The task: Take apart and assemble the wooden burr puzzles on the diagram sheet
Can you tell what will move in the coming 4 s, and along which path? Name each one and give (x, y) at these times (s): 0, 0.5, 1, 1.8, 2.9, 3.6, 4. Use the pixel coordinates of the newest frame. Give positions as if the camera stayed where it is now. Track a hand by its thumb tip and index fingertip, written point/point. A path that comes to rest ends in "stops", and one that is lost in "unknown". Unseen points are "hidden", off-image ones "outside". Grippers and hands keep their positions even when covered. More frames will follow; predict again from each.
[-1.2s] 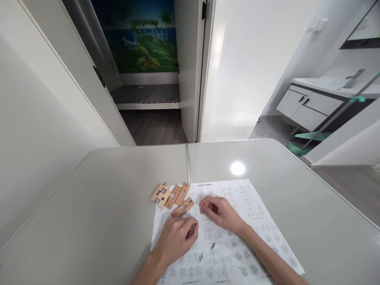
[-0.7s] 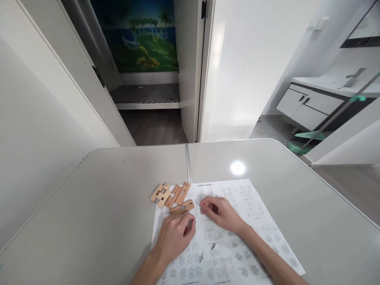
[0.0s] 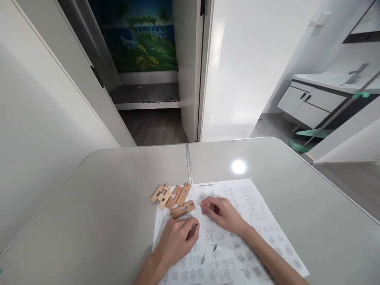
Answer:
pale notched wooden block: (157, 193) (157, 193) (159, 191) (165, 193) (200, 206) (203, 203) (204, 207)
pale notched wooden block: (163, 192) (163, 192) (163, 192) (170, 197) (215, 203) (226, 197) (226, 201)
pale wooden block with narrow notch: (164, 199) (164, 199) (165, 199) (173, 202) (221, 218) (217, 218) (217, 218)
left hand: (193, 225)/(197, 232) (194, 226)/(197, 231) (168, 195)/(160, 186) (176, 199)/(166, 187) (196, 198)/(203, 198) (203, 204)/(203, 209) (202, 204)/(207, 210)
right hand: (206, 208)/(203, 213) (205, 208)/(202, 212) (205, 208)/(203, 213) (204, 205)/(202, 210) (209, 197)/(208, 200) (228, 184)/(217, 194) (222, 194)/(217, 195)

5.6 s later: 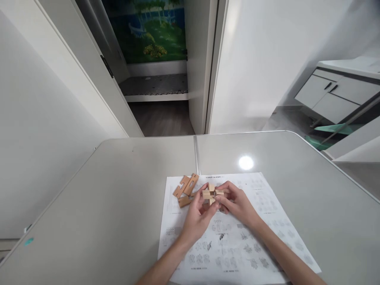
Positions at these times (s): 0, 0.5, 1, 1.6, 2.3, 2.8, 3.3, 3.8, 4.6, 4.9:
pale notched wooden block: (211, 193) (212, 195) (212, 199) (213, 198) (214, 200) stops
pale notched wooden block: (216, 194) (216, 195) (216, 198) (217, 198) (217, 203) stops
left hand: (218, 203)/(209, 183) (218, 203)/(212, 186) (210, 196)/(209, 187) (210, 197)/(210, 188) (214, 198)/(213, 191) (215, 199)/(216, 197) (218, 202)/(218, 197) (215, 205)/(214, 193) (214, 206)/(216, 200) (221, 212)/(216, 195)
right hand: (216, 194)/(219, 193) (216, 194)/(211, 186) (215, 197)/(208, 188) (216, 198)/(212, 194) (216, 193)/(216, 199) (217, 193)/(211, 196) (218, 191)/(212, 194) (218, 193)/(211, 193) (218, 196)/(212, 199) (217, 194)/(210, 194)

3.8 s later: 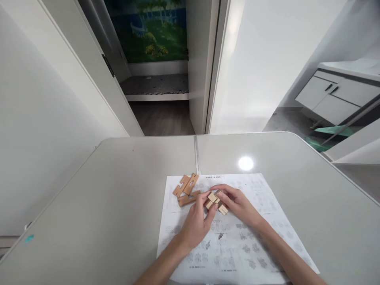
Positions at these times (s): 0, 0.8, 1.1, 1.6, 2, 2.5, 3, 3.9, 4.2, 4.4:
pale notched wooden block: (211, 201) (212, 202) (212, 201) (210, 202) (209, 200) (204, 192) stops
pale notched wooden block: (218, 203) (218, 207) (218, 204) (217, 205) (216, 203) (208, 197) stops
pale wooden block with narrow notch: hidden hidden hidden hidden hidden (224, 205) (219, 193) (214, 194) stops
left hand: (215, 205)/(213, 193) (213, 205)/(216, 200) (220, 212)/(216, 195) (224, 217)/(216, 197) (223, 215)/(214, 197) (216, 205)/(205, 190) stops
right hand: (217, 192)/(210, 193) (217, 196)/(212, 198) (217, 194)/(209, 194) (216, 195)/(210, 195) (218, 192)/(211, 191) (223, 220)/(221, 196) (219, 199)/(216, 184) (217, 201)/(211, 189) stops

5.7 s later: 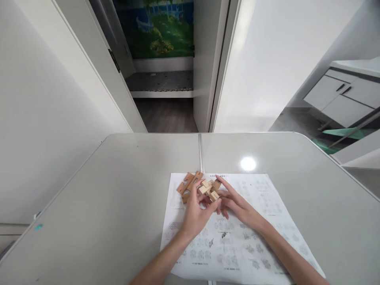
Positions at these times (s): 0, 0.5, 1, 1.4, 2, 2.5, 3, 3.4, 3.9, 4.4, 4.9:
pale notched wooden block: (205, 188) (209, 190) (208, 189) (208, 190) (212, 194) (213, 194) (214, 198) (215, 203) (216, 207) (244, 169) (258, 174)
pale notched wooden block: (211, 192) (214, 195) (213, 194) (213, 195) (217, 198) (217, 197) (220, 202) (221, 203) (221, 205) (242, 170) (255, 172)
pale wooden block with narrow notch: (216, 186) (219, 185) (221, 193) (221, 192) (220, 194) (220, 196) (220, 197) (221, 197) (226, 206) (243, 174) (255, 178)
flat brown piece with closed slot: (195, 180) (195, 180) (195, 180) (195, 180) (195, 180) (195, 180) (195, 180) (195, 180) (195, 180) (196, 179) (202, 185)
flat brown piece with C-shaped slot: (191, 196) (191, 196) (191, 196) (191, 196) (191, 196) (191, 196) (191, 196) (191, 196) (191, 196) (197, 194) (200, 198)
left hand: (219, 199)/(206, 182) (219, 204)/(209, 184) (219, 201)/(208, 182) (219, 202)/(209, 183) (223, 207)/(215, 186) (224, 208)/(217, 186) (230, 215)/(220, 192) (229, 217)/(223, 190) (221, 214)/(222, 189) (202, 190)/(197, 176) (208, 196)/(203, 180)
right hand: (222, 196)/(215, 176) (227, 182)/(215, 177) (225, 187)/(214, 190) (224, 188)/(226, 192) (222, 193)/(214, 186) (221, 196)/(211, 187) (223, 193)/(225, 201) (224, 193)/(229, 209) (223, 194)/(238, 213) (245, 173)/(242, 179) (254, 173)/(253, 178)

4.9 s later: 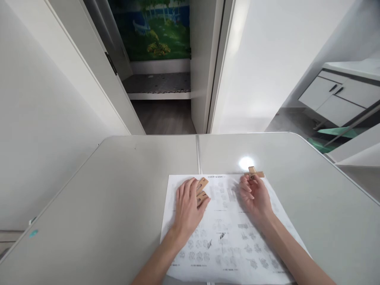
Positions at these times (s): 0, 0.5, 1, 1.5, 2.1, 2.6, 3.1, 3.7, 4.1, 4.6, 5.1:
flat brown piece with side notches: (190, 185) (196, 191) (194, 190) (191, 183) (194, 178) (191, 177) stops
flat brown piece with closed slot: (200, 187) (205, 195) (203, 193) (203, 193) (203, 193) (203, 193) (202, 191) (202, 186) (198, 184) stops
flat brown piece with C-shaped slot: (198, 200) (204, 210) (202, 207) (199, 206) (199, 207) (200, 209) (209, 204) (218, 183) (214, 183) stops
left hand: (206, 198)/(202, 182) (193, 188)/(196, 184) (190, 193)/(188, 194) (188, 188)/(184, 194) (187, 180)/(187, 187) (185, 180)/(183, 179) (198, 188)/(197, 192) (200, 186)/(201, 191) (198, 184)/(201, 180) (200, 189)/(197, 174) (202, 189)/(201, 171)
right hand: (252, 174)/(250, 178) (254, 175)/(255, 178) (249, 172)/(245, 177) (211, 197)/(210, 198) (206, 204)/(204, 198) (205, 210)/(205, 202) (212, 197)/(215, 203) (223, 174)/(219, 184) (219, 176)/(214, 179) (217, 179)/(213, 182) (217, 179)/(212, 183)

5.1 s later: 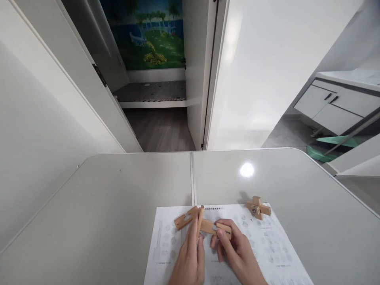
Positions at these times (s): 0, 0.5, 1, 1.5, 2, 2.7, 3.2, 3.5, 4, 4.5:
flat brown piece with C-shaped slot: (214, 228) (209, 232) stops
left hand: (201, 239)/(199, 212) (194, 235)/(194, 212) (193, 235)/(193, 210) (194, 235)/(195, 211) (194, 237)/(194, 212) (194, 237)/(194, 212) stops
right hand: (219, 228)/(214, 228) (217, 236)/(209, 249) (213, 238)/(216, 269) (214, 239)/(218, 270) (214, 238)/(217, 265) (215, 236)/(217, 264) (213, 238)/(217, 267) (213, 237)/(217, 266) (211, 238)/(219, 270) (212, 239)/(216, 270)

